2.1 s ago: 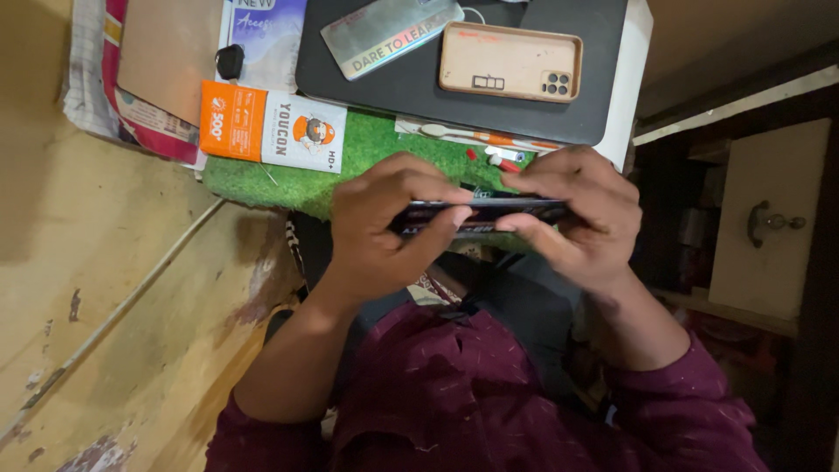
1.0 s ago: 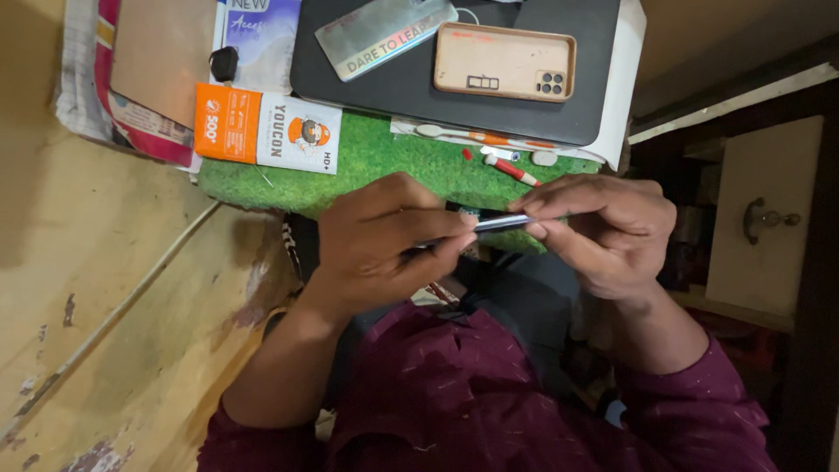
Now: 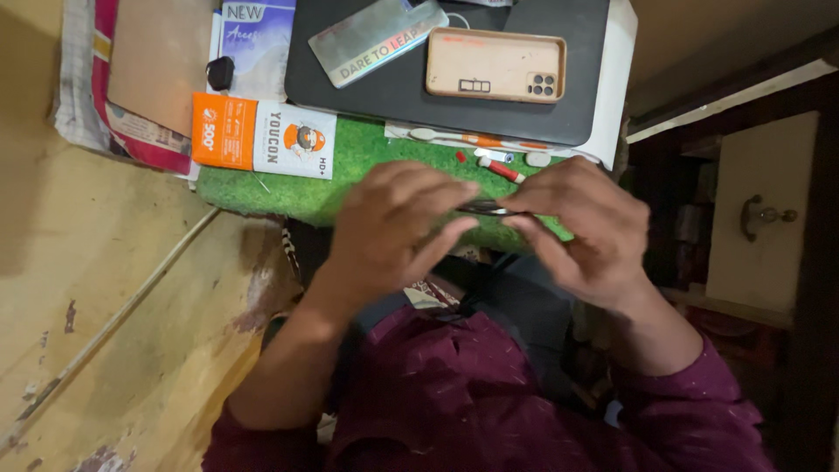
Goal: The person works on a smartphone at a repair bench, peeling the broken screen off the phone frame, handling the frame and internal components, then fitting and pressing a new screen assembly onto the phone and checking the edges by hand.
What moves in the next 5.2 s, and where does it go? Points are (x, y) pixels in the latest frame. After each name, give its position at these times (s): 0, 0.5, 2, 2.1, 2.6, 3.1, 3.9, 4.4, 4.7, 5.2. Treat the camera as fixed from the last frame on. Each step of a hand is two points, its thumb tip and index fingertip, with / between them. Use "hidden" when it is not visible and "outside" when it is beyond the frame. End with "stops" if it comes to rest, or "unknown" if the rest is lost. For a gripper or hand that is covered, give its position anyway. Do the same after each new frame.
black smartphone with printed screen film: (488, 207) (491, 197) (435, 206) (435, 206) (439, 204) (449, 209) (504, 263) (516, 273) (515, 285) (514, 285)
left hand: (477, 225)/(476, 193) (459, 207)/(458, 196) (395, 157)/(411, 143) (398, 154)/(411, 143) (403, 153)/(407, 133) (416, 157)/(425, 143) (496, 272)/(506, 246) (498, 277)/(508, 262) (501, 290)/(512, 270) (500, 286)/(510, 271)
right hand: (507, 216)/(514, 199) (513, 201)/(528, 180) (470, 256)/(499, 229) (471, 254)/(496, 228) (473, 245)/(498, 221) (482, 251)/(503, 224) (538, 266)/(547, 249) (532, 276)/(548, 261) (528, 288)/(556, 271) (531, 284)/(557, 271)

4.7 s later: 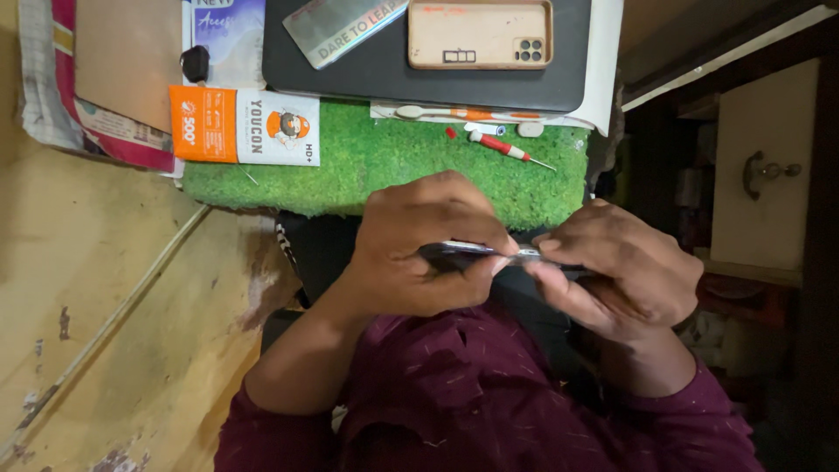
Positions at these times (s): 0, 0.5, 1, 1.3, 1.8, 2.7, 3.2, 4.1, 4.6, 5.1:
black smartphone with printed screen film: (514, 256) (513, 256) (521, 244) (516, 248) (519, 253) (514, 247) (514, 238) (518, 225) (512, 206) (513, 220)
left hand: (500, 263)/(509, 240) (498, 258)/(507, 241) (509, 244)/(518, 216) (504, 244)/(509, 220) (495, 251)/(499, 233) (502, 251)/(508, 225) (502, 238)/(509, 213) (510, 218)/(516, 196) (486, 201)/(490, 188) (480, 276)/(499, 272)
right hand: (528, 259)/(556, 239) (531, 255)/(557, 239) (554, 228)/(556, 223) (561, 234)/(550, 228) (550, 257)/(564, 233) (522, 274)/(564, 223) (506, 240)/(538, 219) (511, 242)/(538, 204) (515, 217)/(567, 158) (541, 238)/(560, 215)

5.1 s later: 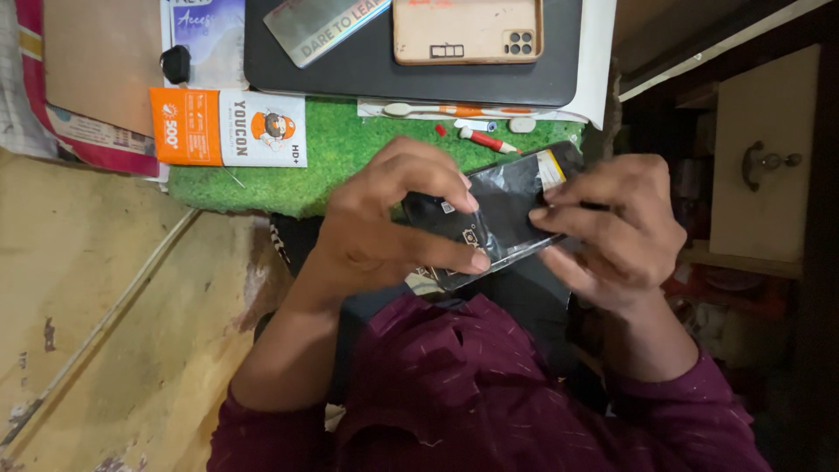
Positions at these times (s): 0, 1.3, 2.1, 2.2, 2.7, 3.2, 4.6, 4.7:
black smartphone with printed screen film: (496, 216) (493, 216) (445, 195) (442, 197) (452, 209) stops
left hand: (463, 274)/(480, 270) (461, 232)/(473, 215) (444, 173)/(425, 167) (444, 167)/(418, 164) (462, 178)/(427, 173) (466, 178)/(432, 170) (465, 176)/(443, 164) (464, 176)/(442, 163)
right hand: (527, 234)/(544, 210) (500, 248)/(542, 158) (468, 243)/(465, 195) (488, 230)/(480, 196) (494, 215)/(490, 214) stops

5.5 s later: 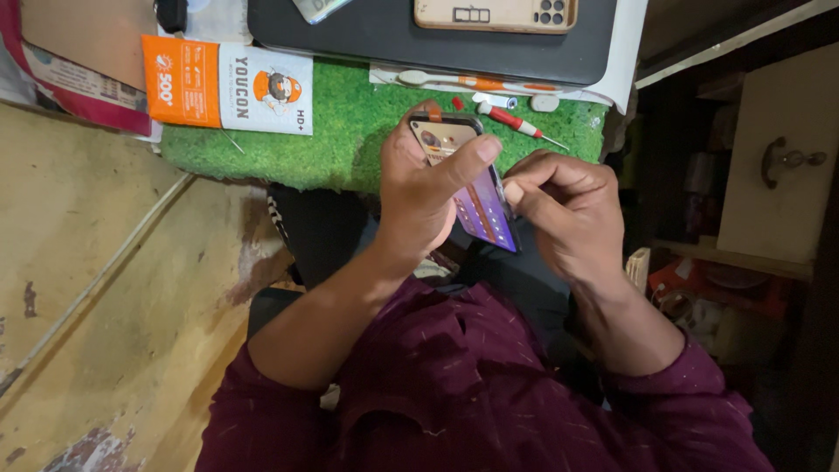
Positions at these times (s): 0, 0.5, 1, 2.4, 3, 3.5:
black smartphone with printed screen film: (468, 182) (462, 159) (467, 154) (480, 189) (469, 185) (464, 177)
left hand: (485, 146)/(467, 130) (465, 104)/(460, 108) (486, 132)/(457, 100) (491, 174)/(452, 145) (483, 169)/(435, 149) (481, 161)/(445, 135)
right hand: (512, 194)/(513, 194) (514, 174)/(505, 154) (512, 177)/(533, 145) (536, 200)/(529, 198) (517, 212)/(537, 188) (510, 202)/(528, 189)

